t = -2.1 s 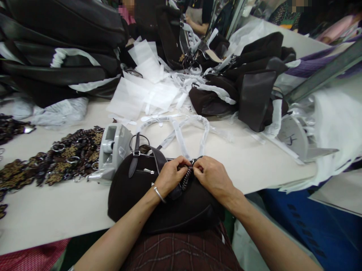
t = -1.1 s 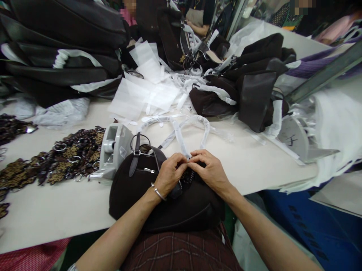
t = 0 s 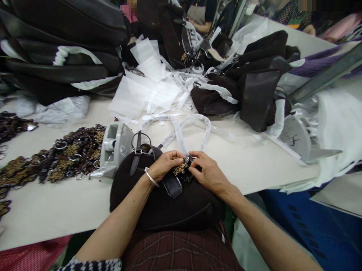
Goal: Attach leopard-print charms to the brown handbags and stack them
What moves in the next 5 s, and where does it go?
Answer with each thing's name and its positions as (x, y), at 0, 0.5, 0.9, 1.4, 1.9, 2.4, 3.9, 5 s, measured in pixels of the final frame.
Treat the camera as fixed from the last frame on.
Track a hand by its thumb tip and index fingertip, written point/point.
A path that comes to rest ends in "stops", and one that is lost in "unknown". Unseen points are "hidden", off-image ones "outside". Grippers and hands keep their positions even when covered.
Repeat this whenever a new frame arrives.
leopard-print charm with metal ring: (182, 169) (184, 173) (183, 175) (185, 169) (186, 170) (189, 172) (190, 174) (191, 177)
left hand: (186, 161)/(185, 159) (185, 167)/(188, 164) (187, 166)/(186, 167) (181, 151)/(182, 153) (187, 157)/(188, 153) (186, 160)/(189, 156) (187, 162)/(189, 156) (188, 168)/(192, 164)
right hand: (193, 167)/(192, 171) (192, 167)/(191, 171) (190, 167)/(190, 170) (195, 160)/(193, 156) (195, 161)/(192, 157) (196, 162)/(192, 158) (196, 164)/(191, 160) (195, 169)/(195, 170)

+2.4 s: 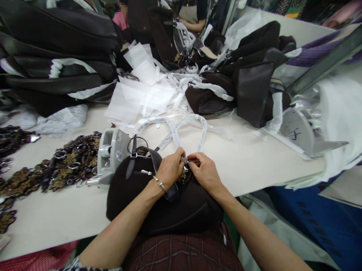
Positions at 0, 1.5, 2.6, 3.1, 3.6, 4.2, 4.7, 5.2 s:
leopard-print charm with metal ring: (185, 174) (186, 175) (187, 179) (187, 178) (186, 177) (187, 175) (186, 178) (191, 182)
left hand: (182, 161)/(185, 157) (183, 164)/(184, 157) (184, 170)/(188, 165) (185, 169)/(187, 164) (186, 169)/(189, 170) (187, 163)/(189, 166) (184, 163)/(187, 166) (189, 171)/(189, 173)
right hand: (191, 163)/(187, 159) (192, 165)/(187, 161) (191, 170)/(191, 171) (192, 170)/(193, 171) (189, 166)/(192, 170) (192, 166)/(195, 171) (195, 170)/(197, 175) (196, 170)/(198, 173)

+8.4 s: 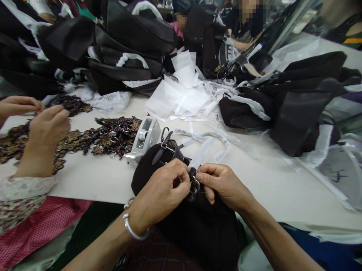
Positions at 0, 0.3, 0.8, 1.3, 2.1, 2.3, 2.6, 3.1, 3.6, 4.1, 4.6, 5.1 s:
dark brown handbag with white-wrapped handles: (187, 209) (187, 210) (188, 211) (187, 211) (186, 210) (186, 210) (187, 210) (189, 209) (189, 201) (186, 198) stops
leopard-print charm with metal ring: (193, 190) (191, 192) (189, 192) (191, 190) (190, 195) (191, 196) (191, 196) (197, 180) (205, 180) (212, 180) (210, 179) (208, 177)
left hand: (186, 182)/(185, 189) (186, 181)/(184, 187) (184, 185)/(183, 191) (185, 182)/(183, 189) (189, 185)/(179, 188) (190, 186)/(180, 188) (191, 185)/(181, 187) (200, 175)/(201, 168) (217, 188)/(217, 194) (213, 180)/(211, 187) (213, 180)/(209, 188) (211, 179)/(207, 187)
right hand: (196, 174)/(197, 180) (196, 175)/(196, 180) (193, 186)/(196, 180) (195, 178)/(193, 181) (190, 185)/(189, 182) (191, 185)/(189, 185) (194, 182)/(193, 186) (208, 171)/(205, 176) (218, 171)/(215, 173) (219, 170)/(216, 170) (215, 169)/(210, 168) (212, 172)/(208, 170)

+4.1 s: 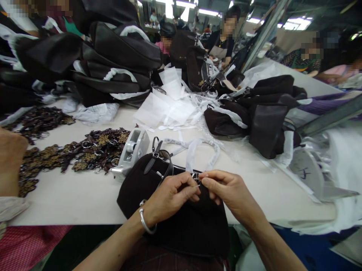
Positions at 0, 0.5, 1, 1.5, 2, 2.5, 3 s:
left hand: (199, 188)/(198, 195) (198, 188)/(195, 196) (197, 187)/(194, 195) (189, 180)/(189, 186) (191, 180)/(193, 189) (191, 182)/(192, 190) (192, 184)/(192, 193)
right hand: (204, 178)/(202, 178) (199, 177)/(196, 177) (197, 181)/(194, 179) (201, 175)/(199, 175) (196, 180)/(194, 179) (194, 181)/(193, 182) (196, 183)/(195, 183)

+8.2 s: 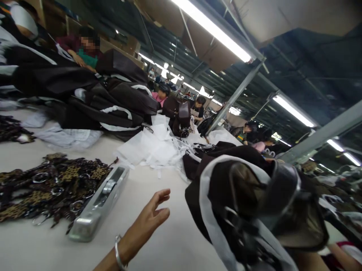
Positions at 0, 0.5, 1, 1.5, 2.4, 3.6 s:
dark brown handbag with white-wrapped handles: hidden (257, 261) (171, 214) (186, 219) (182, 229) (156, 254)
left hand: (170, 207)/(171, 192) (202, 244)/(202, 210) (159, 210)/(156, 202) (179, 204)/(180, 190) (187, 190)/(182, 189) (155, 175)/(158, 170)

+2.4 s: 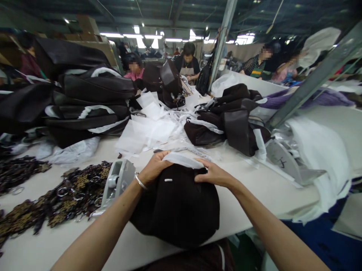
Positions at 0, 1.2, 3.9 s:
dark brown handbag with white-wrapped handles: (176, 202) (170, 221) (172, 228)
left hand: (177, 162)/(174, 163) (152, 157)/(154, 151) (220, 175)/(226, 186)
right hand: (194, 177)/(190, 161) (178, 211)/(176, 189) (231, 195)/(232, 193)

